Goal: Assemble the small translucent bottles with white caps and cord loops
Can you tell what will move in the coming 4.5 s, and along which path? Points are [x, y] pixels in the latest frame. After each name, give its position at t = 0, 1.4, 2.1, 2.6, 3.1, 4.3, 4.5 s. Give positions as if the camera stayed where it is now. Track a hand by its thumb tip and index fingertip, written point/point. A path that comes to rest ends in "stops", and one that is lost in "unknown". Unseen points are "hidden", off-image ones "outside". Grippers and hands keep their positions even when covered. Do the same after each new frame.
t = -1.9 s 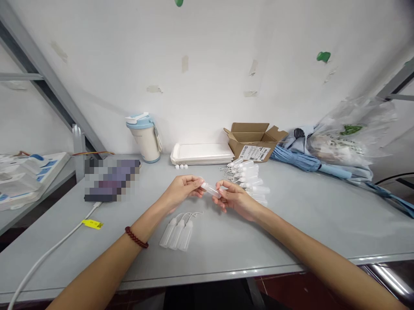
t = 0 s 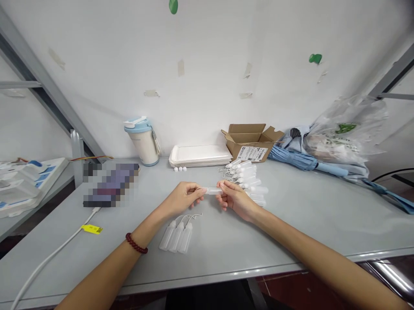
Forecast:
small translucent bottle with white cap: [212, 190] [218, 190] [245, 162] [254, 173] [250, 178] stops
small translucent bottle with cord loop: [185, 239] [185, 239] [185, 239] [185, 239] [185, 239] [188, 233] [196, 216]
small white cap: [176, 170] [176, 170] [176, 170] [176, 170] [175, 169] [177, 178] [180, 179]
left hand: [208, 190]/[204, 199] [213, 188]/[211, 201] [187, 177]/[190, 174] [175, 176]/[179, 174] [175, 171]/[174, 167] [178, 180]/[178, 182] [182, 181]/[180, 183]
right hand: [219, 183]/[220, 189] [222, 189]/[220, 193] [247, 163]/[243, 161] [255, 174]/[255, 173] [257, 178]/[259, 177] [186, 257]/[185, 248] [195, 236]/[193, 230]

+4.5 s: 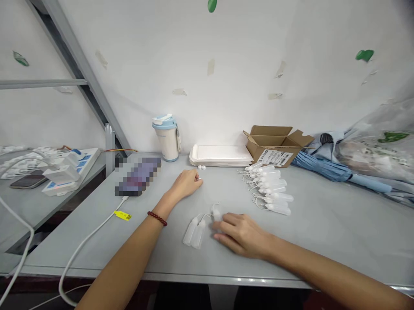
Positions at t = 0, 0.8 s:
small translucent bottle with cord loop: [217, 216] [231, 195]
small white cap: [200, 178] [223, 187]
left hand: [201, 180]/[199, 181] [229, 189]/[227, 193]
right hand: [217, 236]/[213, 230] [239, 200]/[239, 204]

